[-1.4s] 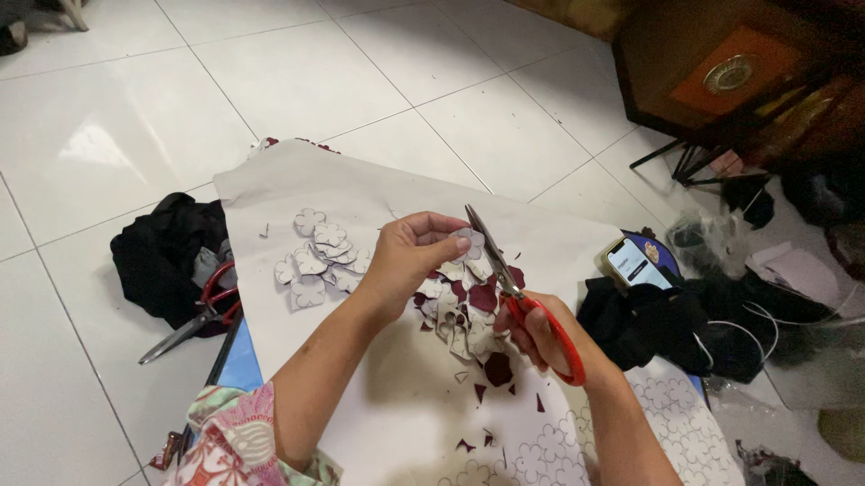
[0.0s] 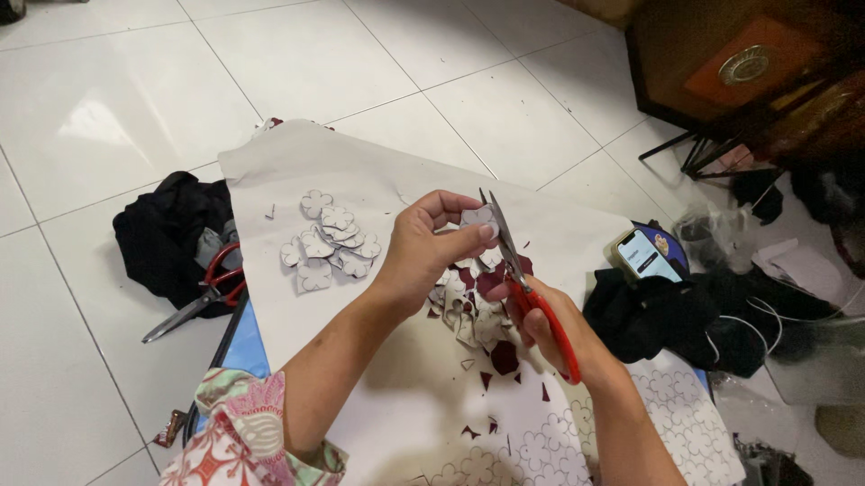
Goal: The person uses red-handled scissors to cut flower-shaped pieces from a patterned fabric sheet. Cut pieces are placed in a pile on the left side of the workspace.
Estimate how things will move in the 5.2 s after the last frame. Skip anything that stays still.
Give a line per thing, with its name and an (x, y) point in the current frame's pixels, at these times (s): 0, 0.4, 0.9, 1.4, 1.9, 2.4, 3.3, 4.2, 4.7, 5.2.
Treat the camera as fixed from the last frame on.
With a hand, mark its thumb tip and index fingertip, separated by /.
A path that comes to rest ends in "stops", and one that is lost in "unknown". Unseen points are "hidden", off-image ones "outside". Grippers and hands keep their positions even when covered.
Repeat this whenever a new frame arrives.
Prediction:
red-handled scissors: (520, 282) (522, 284) (521, 285) (521, 288) (523, 287) (535, 293) (559, 272) (540, 294) (540, 298) (547, 282)
small white flower-shaped fabric piece: (480, 223) (477, 223) (480, 228) (483, 230) (483, 231) (480, 238) (506, 286) (486, 248) (483, 249) (482, 254)
left hand: (486, 228)/(481, 208) (483, 221)/(483, 211) (485, 225)/(480, 219) (486, 229)/(481, 221) (486, 230)/(482, 221) (484, 239)/(483, 222) (505, 290)/(514, 273) (489, 241)/(484, 219) (488, 246)/(472, 205) (486, 249)/(476, 212)
right hand: (541, 311)/(495, 301) (546, 313)/(492, 302) (551, 317)/(496, 313) (564, 325)/(491, 314) (571, 326)/(504, 321) (585, 328)/(525, 325) (523, 296)/(522, 290) (565, 314)/(513, 315) (575, 318)/(520, 331) (563, 302)/(524, 304)

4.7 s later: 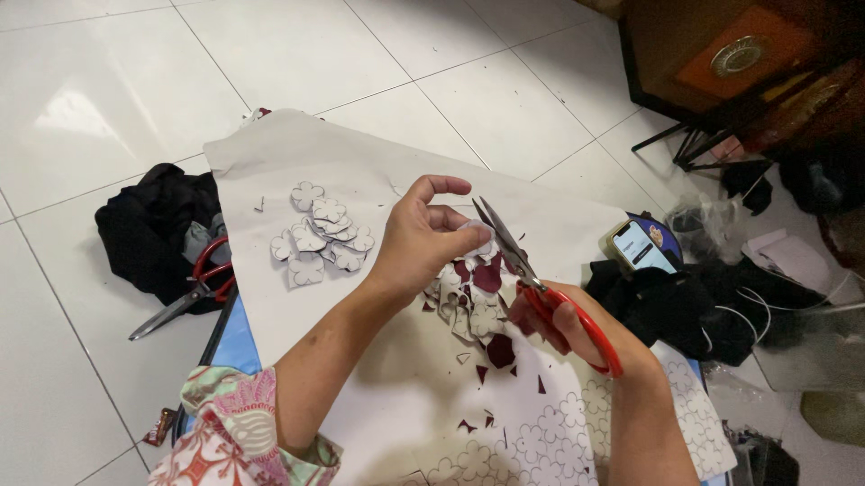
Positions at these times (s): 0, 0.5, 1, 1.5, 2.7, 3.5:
red-handled scissors: (538, 286) (545, 270) (527, 283) (552, 256) (562, 251) (562, 249)
small white flower-shaped fabric piece: (480, 236) (479, 242) (469, 235) (486, 249) (295, 215) hidden
left hand: (485, 233)/(467, 191) (483, 237)/(472, 198) (477, 233)/(464, 182) (488, 246)/(479, 196) (289, 212)/(293, 203) (399, 213)/(410, 179)
right hand: (575, 305)/(517, 321) (562, 290)/(520, 293) (520, 304)/(514, 306) (536, 276)/(520, 279) (537, 275)/(538, 289) (539, 268)/(535, 278)

